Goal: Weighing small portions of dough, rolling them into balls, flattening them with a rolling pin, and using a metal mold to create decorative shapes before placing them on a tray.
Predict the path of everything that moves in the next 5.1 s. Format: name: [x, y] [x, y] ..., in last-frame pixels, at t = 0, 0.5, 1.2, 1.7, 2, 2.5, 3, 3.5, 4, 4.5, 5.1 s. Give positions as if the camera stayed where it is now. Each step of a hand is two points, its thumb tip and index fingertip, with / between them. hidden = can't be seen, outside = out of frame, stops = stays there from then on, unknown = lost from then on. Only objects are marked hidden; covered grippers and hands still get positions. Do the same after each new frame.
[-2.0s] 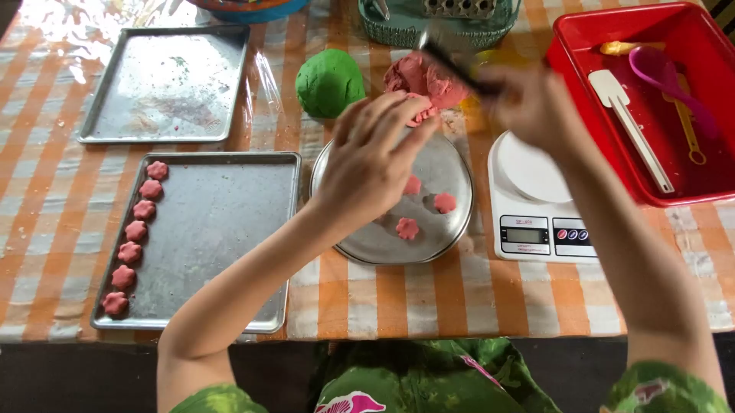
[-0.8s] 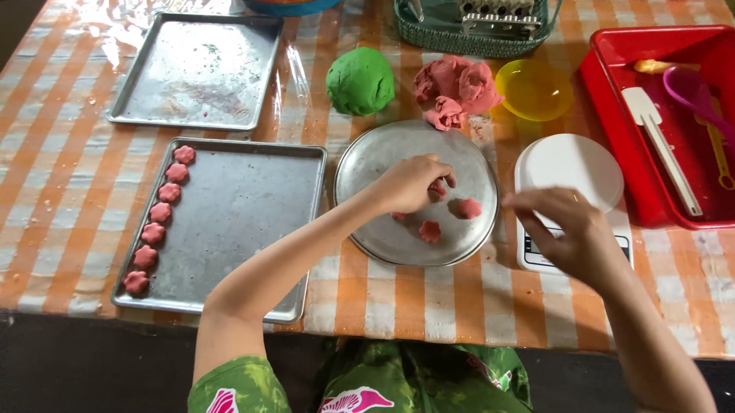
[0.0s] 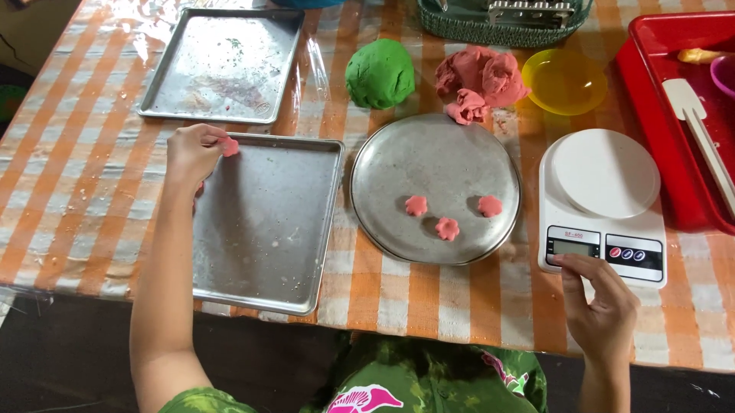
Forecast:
pink flower-shaped dough piece: [416, 205] [416, 205] [416, 205] [418, 207] [380, 192] [314, 166] [219, 167] stops
pink flower-shaped dough piece: [447, 228] [447, 228] [447, 228] [447, 228] [447, 228] [447, 228] [447, 228] [447, 228] [447, 228] [447, 228] [431, 241]
left hand: [222, 145]/[228, 139] [206, 143]/[215, 136] [222, 146]/[232, 155] [422, 213]/[434, 197] [416, 215]/[430, 200] [320, 174]/[328, 152] [218, 161]/[218, 156] [220, 159]/[212, 156] [214, 160]/[219, 159] [407, 216]/[417, 206] [434, 241]/[438, 241]
right hand: [565, 266]/[557, 263] [556, 268]/[548, 263] stops

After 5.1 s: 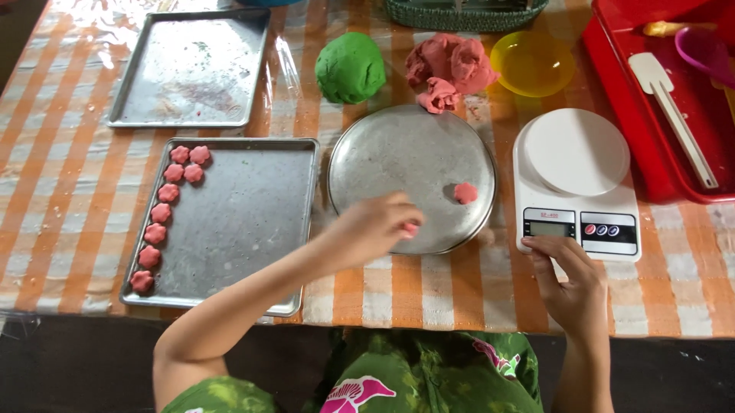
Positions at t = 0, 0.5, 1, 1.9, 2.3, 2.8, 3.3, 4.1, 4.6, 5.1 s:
pink flower-shaped dough piece: [409, 229] [182, 190] stops
pink flower-shaped dough piece: [465, 193] [465, 193] [465, 193] [465, 193] [465, 193] [465, 193] [465, 193] [453, 204] [171, 209] [180, 212]
left hand: [412, 230]/[417, 229] [187, 191]/[179, 183] [186, 190]/[183, 185] [190, 193]/[187, 185] [191, 191]/[184, 188] [191, 191]/[184, 190] [364, 183]/[368, 155] [452, 206]/[449, 212] [166, 210]/[166, 202] [170, 208]/[170, 207]

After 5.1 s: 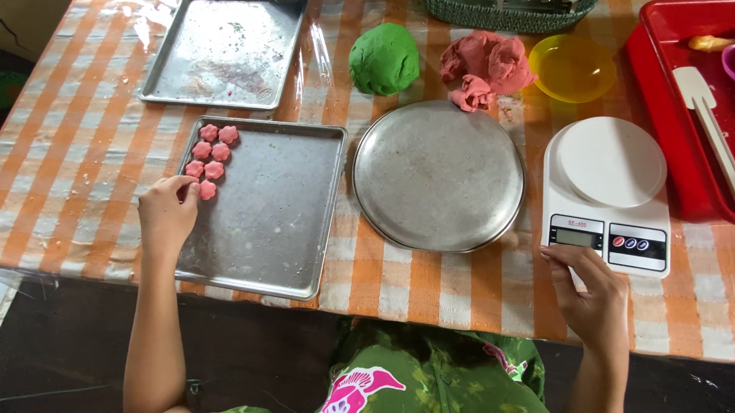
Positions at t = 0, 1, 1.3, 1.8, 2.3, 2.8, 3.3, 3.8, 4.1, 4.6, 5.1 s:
crumpled pink dough scrap: [471, 94] [471, 94] [481, 95] [479, 47] hidden hidden hidden hidden hidden hidden hidden
large pink dough lump: [487, 61] [487, 61] [487, 61] [487, 61] [497, 67] [502, 67] [497, 65] [483, 59] [476, 58] [481, 66] [485, 64]
left hand: [196, 184]/[197, 184] [319, 165]/[318, 141] [474, 122]/[484, 84] [463, 50]/[465, 53] [503, 98]/[521, 58] [515, 46]/[503, 49] [470, 81]/[485, 62] [448, 75]/[469, 63] [452, 85]/[450, 98] [481, 117]/[488, 84] [477, 101]/[472, 89]
right hand: [552, 258]/[542, 252] [552, 260]/[542, 252] [554, 263]/[543, 255] [553, 265]/[540, 254] [549, 270]/[533, 257] [548, 269]/[534, 251] [469, 105]/[489, 91] [460, 100]/[485, 52] [493, 77]/[482, 65] [510, 65]/[519, 53] [647, 57]/[631, 52]

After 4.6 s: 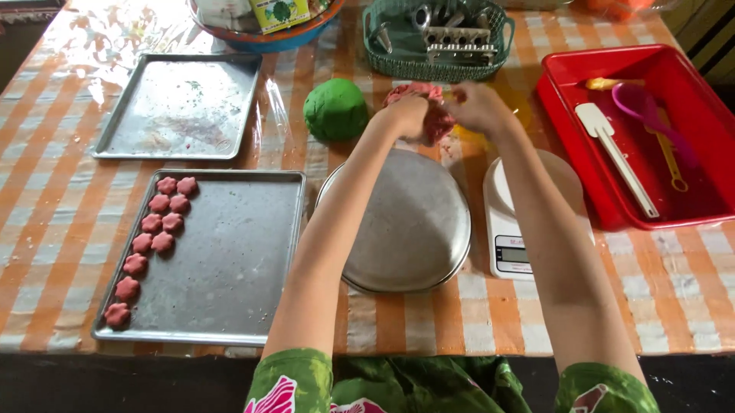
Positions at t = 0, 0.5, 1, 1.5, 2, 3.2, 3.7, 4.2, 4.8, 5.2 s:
white spatula: [616, 155] [616, 155] [629, 143] [480, 125] [462, 128] [459, 137] [460, 134] [465, 143] [582, 123] [656, 133]
small pink dough portion: hidden hidden hidden hidden hidden hidden hidden [425, 120] [482, 79] [551, 168]
left hand: [426, 152]/[429, 124] [421, 138]/[416, 128] [426, 118]/[408, 125] [424, 140]/[414, 123] [419, 138]/[414, 137] [413, 121]/[414, 127] [423, 139]/[418, 129] [427, 120]/[413, 122] [496, 97]/[495, 72] [566, 197]/[568, 172]
right hand: [442, 108]/[449, 97] [548, 97]/[536, 93] [617, 161]/[635, 158] [503, 132]/[505, 129] [459, 131]/[473, 134] [448, 143]/[450, 145] [456, 140]/[448, 145] [455, 144]/[457, 148] [559, 122]/[572, 136] [659, 136]/[652, 148]

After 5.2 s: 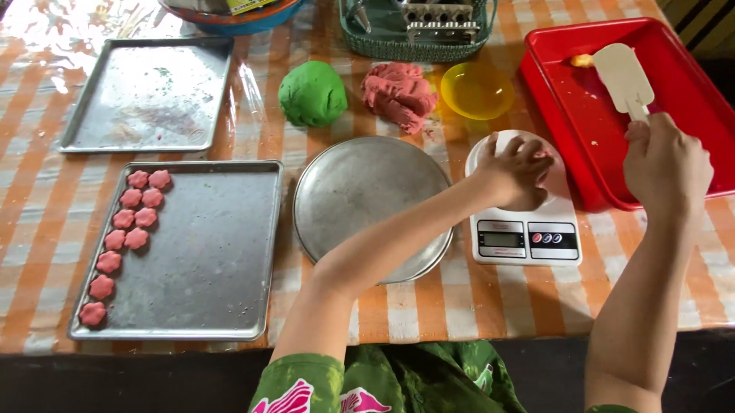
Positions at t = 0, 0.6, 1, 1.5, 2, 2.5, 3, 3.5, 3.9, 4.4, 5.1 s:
white spatula: [641, 120] [518, 107] [470, 106] [450, 119] [447, 128] [645, 104] [622, 129] [581, 123] stops
small pink dough portion: [533, 161] [527, 170] [527, 170] [527, 170] [527, 170] [527, 170] [537, 169] [505, 168] [523, 171] stops
small pink dough chunk: hidden hidden hidden hidden [398, 82] [506, 106] hidden hidden hidden hidden hidden
left hand: [550, 188]/[552, 162] [425, 129]/[397, 106] [406, 128]/[388, 120] [400, 121]/[393, 119] [405, 80]/[395, 94] [516, 118]/[520, 104] [540, 172]/[521, 173] [488, 103]/[492, 55] [413, 251]/[425, 216] [342, 315]/[347, 297] [349, 289]/[356, 283]
right hand: [644, 122]/[637, 134] [504, 109]/[500, 101] [452, 102]/[453, 104] [438, 114]/[436, 120] [432, 122]/[431, 127] [635, 122]/[645, 99] [634, 109]/[632, 92] [493, 163]/[502, 160] [558, 183]/[538, 162] [557, 268]/[538, 236] [579, 272]/[562, 238]

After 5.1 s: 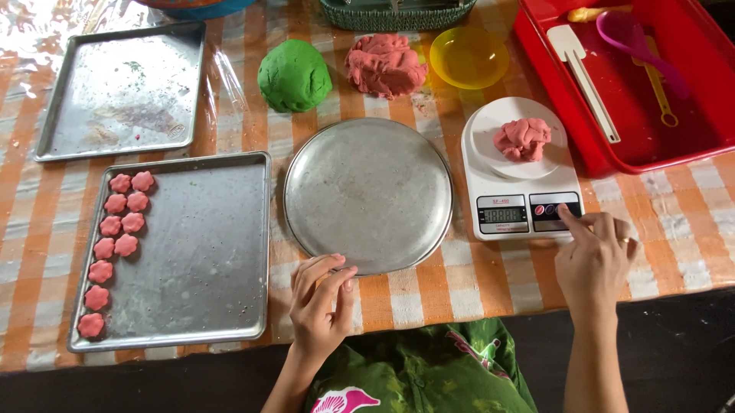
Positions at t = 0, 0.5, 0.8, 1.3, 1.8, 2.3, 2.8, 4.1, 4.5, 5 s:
small pink dough portion: [523, 139] [523, 139] [523, 139] [520, 140] [544, 141] [396, 301] [406, 302] [523, 132] stops
left hand: [347, 279]/[353, 273] [348, 280]/[355, 274] [346, 280]/[355, 273] [347, 281]/[356, 274] [377, 284]/[377, 254] [391, 267]/[402, 282] [371, 299]/[401, 218] [329, 277]/[338, 275] [321, 282]/[334, 281] [321, 284]/[335, 284]
right hand: [587, 241]/[568, 206] [589, 195]/[582, 158] [532, 139]/[551, 87] [501, 168]/[514, 124] [533, 143]/[539, 123] [376, 344]/[393, 263] [417, 307]/[390, 288] [434, 313]/[446, 333] [436, 318]/[445, 332] [552, 229]/[546, 222]

